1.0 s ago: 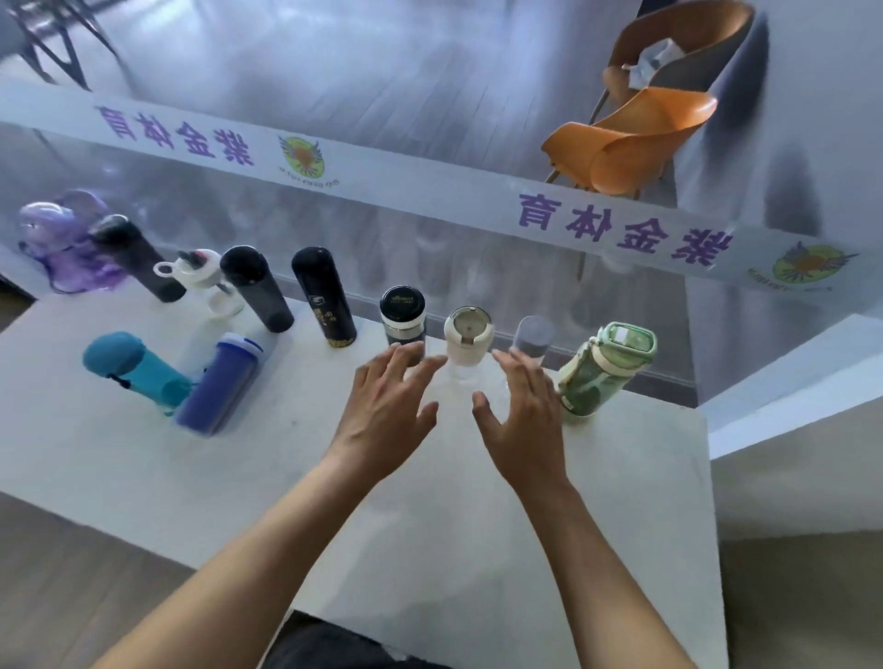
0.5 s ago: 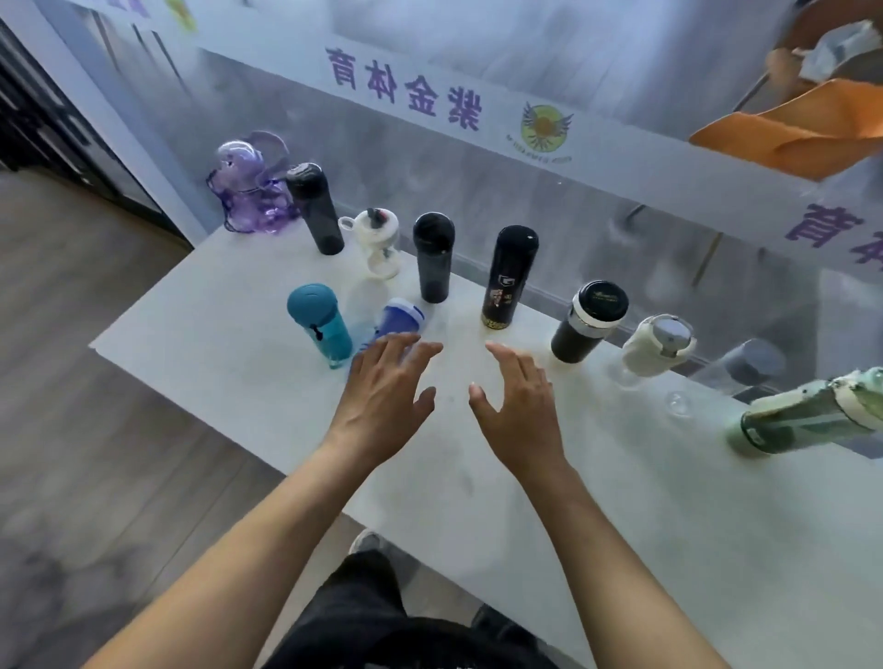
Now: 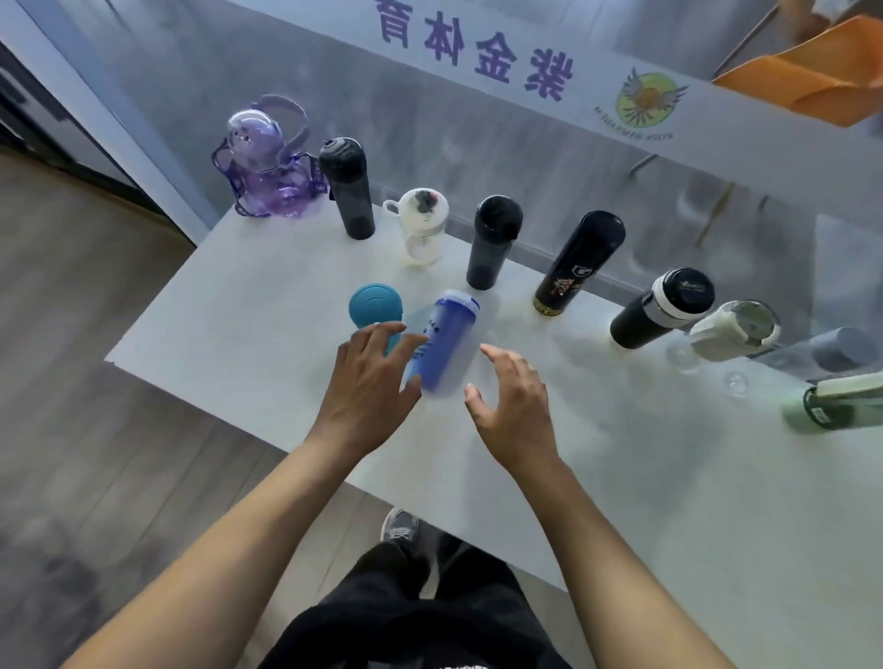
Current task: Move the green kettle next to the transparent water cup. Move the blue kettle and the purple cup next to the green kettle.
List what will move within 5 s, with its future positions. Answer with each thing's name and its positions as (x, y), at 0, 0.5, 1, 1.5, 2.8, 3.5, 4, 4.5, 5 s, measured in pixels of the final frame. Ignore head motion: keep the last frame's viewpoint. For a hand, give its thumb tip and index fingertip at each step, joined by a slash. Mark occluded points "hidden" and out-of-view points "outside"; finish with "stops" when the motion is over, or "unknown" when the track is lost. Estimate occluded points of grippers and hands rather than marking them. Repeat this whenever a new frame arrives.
teal blue water bottle: (377, 314) (386, 317) (385, 328) (502, 379) outside outside outside outside outside
purple-blue cup with white lid: (443, 341) (439, 343) (449, 367) (598, 439) outside outside outside outside outside
left hand: (413, 375)/(416, 335) (388, 344)/(394, 290) (385, 356)/(399, 304) (502, 412)/(530, 359) outside outside outside outside outside
right hand: (470, 386)/(486, 348) (440, 315)/(476, 296) (440, 342)/(475, 310) (580, 448)/(638, 414) outside outside outside outside outside

